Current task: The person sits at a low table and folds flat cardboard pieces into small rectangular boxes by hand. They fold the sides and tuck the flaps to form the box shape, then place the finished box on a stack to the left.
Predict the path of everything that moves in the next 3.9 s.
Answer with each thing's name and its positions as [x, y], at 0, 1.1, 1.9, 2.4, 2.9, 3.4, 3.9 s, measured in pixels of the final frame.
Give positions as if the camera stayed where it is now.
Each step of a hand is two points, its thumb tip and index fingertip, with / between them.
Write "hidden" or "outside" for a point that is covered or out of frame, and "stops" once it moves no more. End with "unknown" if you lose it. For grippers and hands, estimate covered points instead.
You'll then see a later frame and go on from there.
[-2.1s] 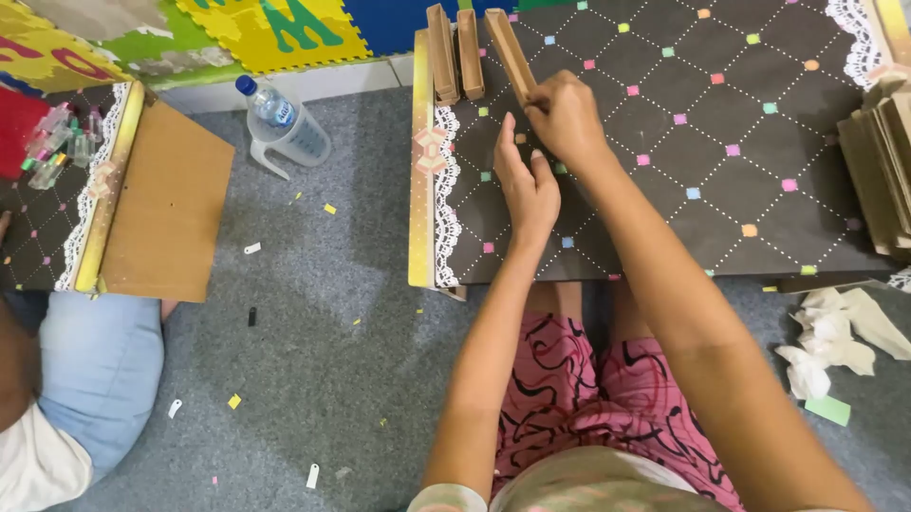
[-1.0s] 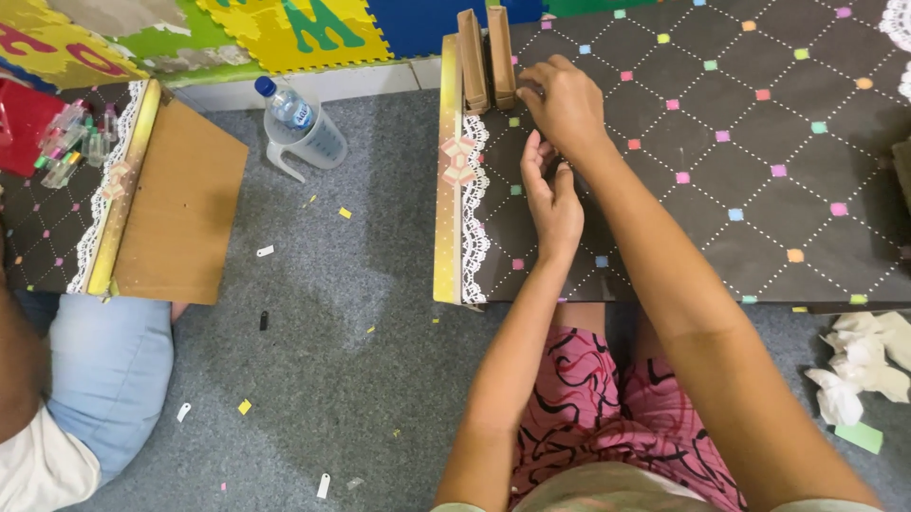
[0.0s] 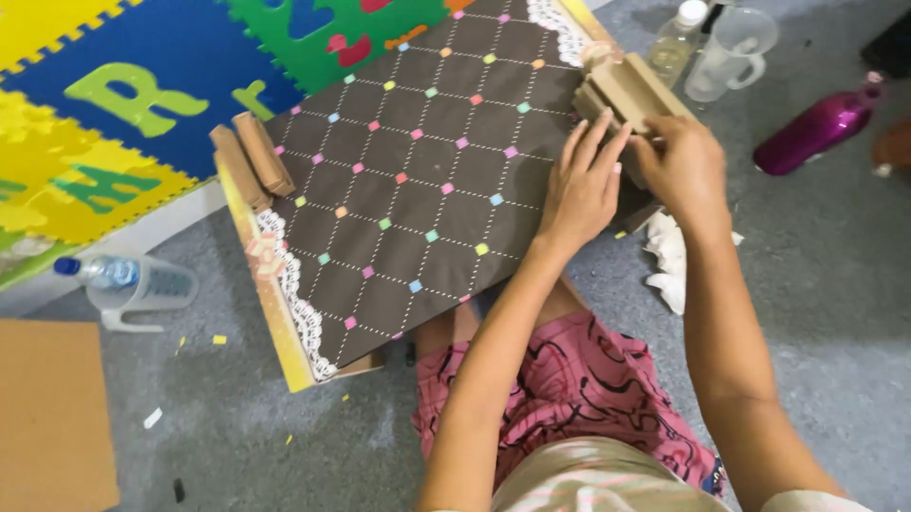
brown cardboard box blank with flaps: [643, 108] [554, 85] [442, 179] [446, 183] [449, 178] [448, 182] [450, 186]
left hand: [614, 164]/[629, 127] [517, 174]/[487, 140] [449, 213]/[448, 207] [447, 212]/[446, 212] [444, 205]/[449, 204] [458, 205]/[461, 208] [466, 241]/[454, 201]
right hand: [635, 139]/[647, 127] [588, 134]/[583, 130] [477, 195]/[478, 191] [478, 194]/[480, 189] [481, 185]/[483, 183] [484, 177]/[483, 183] [474, 198]/[474, 200]

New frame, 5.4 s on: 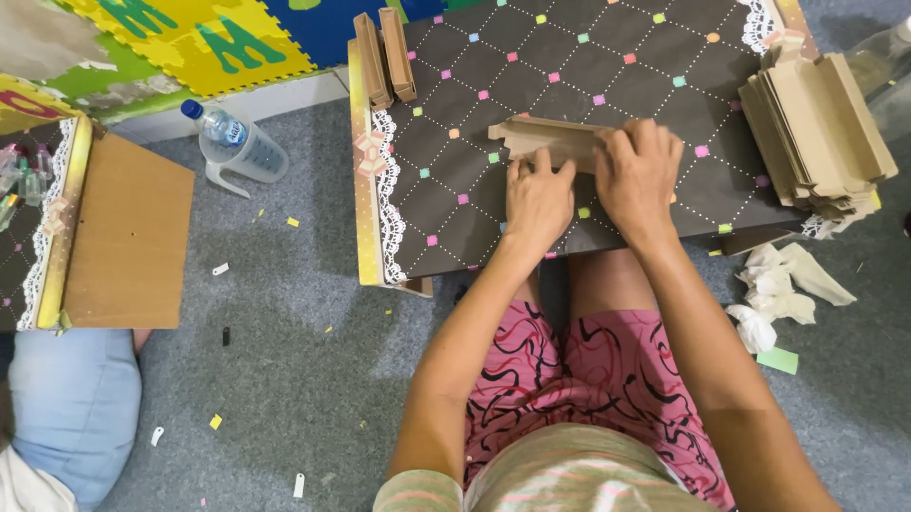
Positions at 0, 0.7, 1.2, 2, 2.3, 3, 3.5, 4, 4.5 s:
brown cardboard box blank with flaps: [562, 144] [572, 132] [577, 152] [565, 163] [564, 161] [569, 160] [566, 165] [565, 166] [561, 154]
left hand: [567, 186]/[569, 168] [599, 152]/[577, 148] [567, 189]/[562, 176] [537, 187]/[543, 188] [536, 186]/[543, 190] [542, 187]/[548, 184] [560, 223]/[551, 187] [557, 214]/[552, 186] [547, 198]/[553, 185]
right hand: [599, 150]/[604, 138] [580, 199]/[589, 187] [602, 180]/[601, 171] [590, 188]/[588, 180] [590, 176]/[587, 177] [570, 200]/[570, 186] [567, 209]/[562, 185] [565, 204]/[565, 189] [576, 183]/[584, 167]

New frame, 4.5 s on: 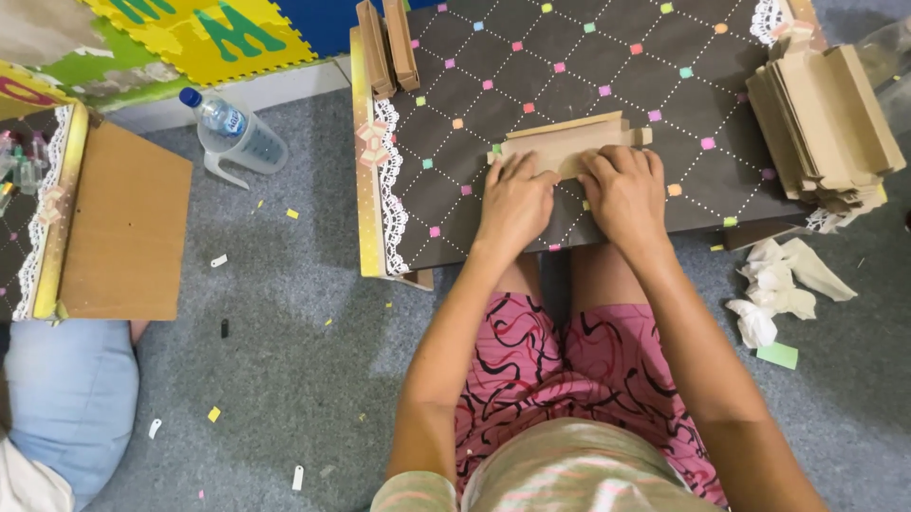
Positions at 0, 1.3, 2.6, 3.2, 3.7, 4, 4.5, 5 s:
brown cardboard box blank with flaps: [565, 148] [564, 143] [567, 168] [561, 160] [559, 162] [559, 162] [562, 161] [562, 155]
left hand: [550, 193]/[557, 179] [557, 193]/[552, 161] [532, 182]/[518, 169] [525, 185]/[527, 175] [547, 192]/[554, 166] [535, 197]/[536, 180] [527, 184]/[522, 155] [521, 174]/[511, 162]
right hand: [580, 178]/[588, 162] [574, 180]/[571, 161] [600, 172]/[618, 148] [594, 176]/[602, 162] [563, 189]/[563, 167] [571, 188]/[572, 163] [594, 177]/[604, 133] [596, 168]/[615, 154]

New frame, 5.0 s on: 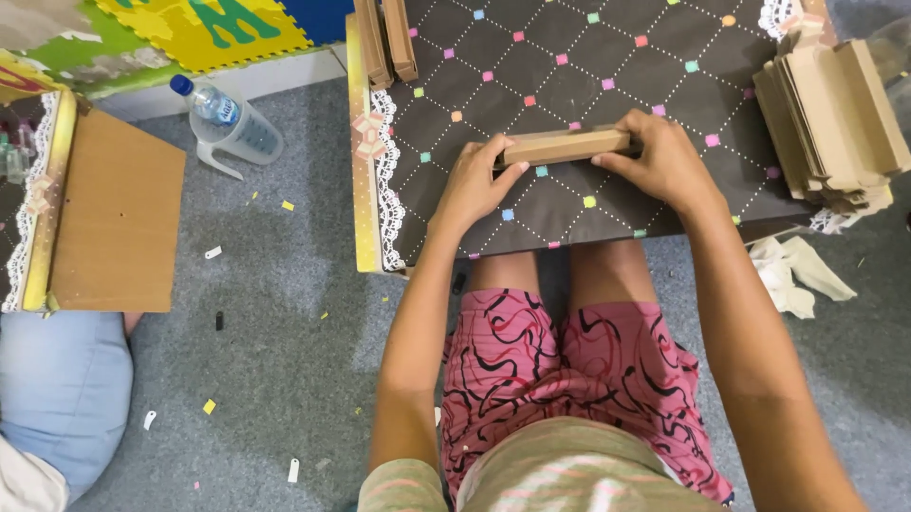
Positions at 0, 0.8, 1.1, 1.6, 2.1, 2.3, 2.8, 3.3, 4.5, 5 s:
left hand: [522, 166]/[513, 153] [531, 148]/[504, 110] [543, 155]/[556, 136] [555, 162]/[554, 134] [556, 160]/[534, 129] [557, 160]/[545, 129] [560, 161]/[522, 130] [538, 150]/[526, 132] [528, 162]/[530, 155] [535, 170]/[525, 167]
right hand: [599, 160]/[619, 146] [594, 143]/[617, 92] [599, 144]/[581, 133] [579, 153]/[576, 133] [572, 156]/[573, 127] [568, 163]/[561, 137] [570, 153]/[592, 120] [581, 149]/[597, 120] [595, 154]/[602, 145] [590, 165]/[601, 161]

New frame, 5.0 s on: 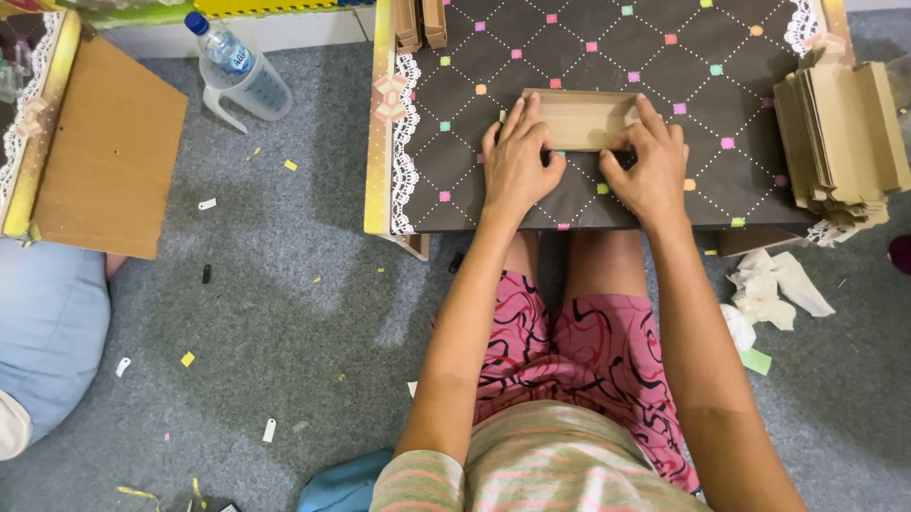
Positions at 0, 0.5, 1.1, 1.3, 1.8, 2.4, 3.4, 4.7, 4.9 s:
left hand: [553, 153]/[544, 149] [549, 139]/[542, 137] [544, 129]/[540, 121] [545, 131]/[547, 77] [548, 128]/[558, 111] [567, 152]/[558, 117] [555, 126]/[558, 126] [561, 148]/[554, 131] [575, 168]/[569, 131]
right hand: [607, 155]/[618, 152] [606, 130]/[623, 133] [602, 124]/[625, 107] [603, 129]/[612, 65] [601, 125]/[596, 106] [576, 143]/[588, 111] [599, 116]/[600, 122] [621, 104]/[623, 94] [591, 116]/[600, 99]

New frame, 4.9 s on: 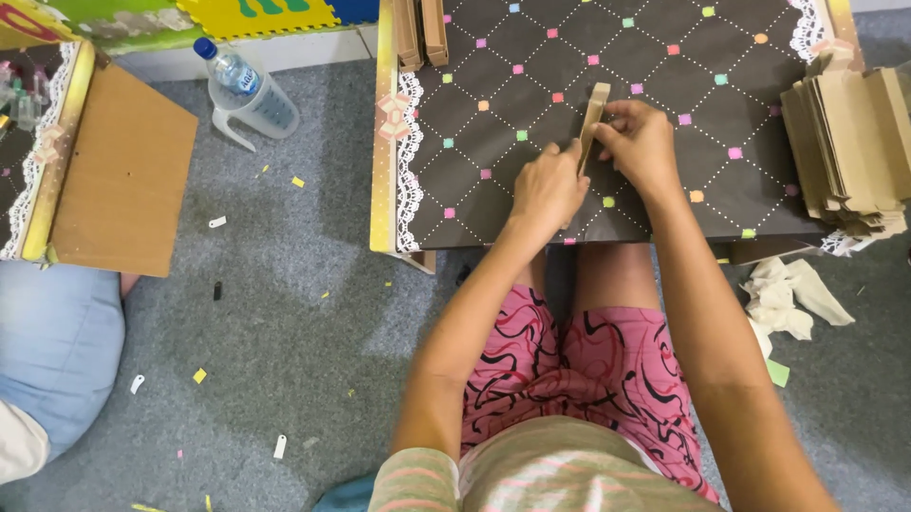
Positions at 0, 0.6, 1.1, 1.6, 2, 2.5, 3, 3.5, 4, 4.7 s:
brown cardboard box blank with flaps: [585, 142] [586, 163] [587, 165] [586, 169] [586, 168] [589, 171] [595, 172] [620, 113] [587, 107] [582, 122]
left hand: [583, 181]/[576, 144] [582, 153]/[575, 105] [585, 159]/[579, 111] [586, 155]/[578, 108] [585, 156]/[581, 107] [584, 157]/[584, 107] [592, 148]/[581, 102] [555, 139]/[557, 115] [583, 164]/[568, 130] [593, 97]/[579, 83]
right hand: [597, 128]/[606, 111] [594, 131]/[594, 107] [592, 119]/[599, 100] [602, 108]/[593, 104] [586, 118]/[586, 108] [599, 112]/[593, 110] [586, 119]/[594, 96] [576, 134]/[572, 105] [607, 97]/[600, 76] [592, 107]/[602, 75]

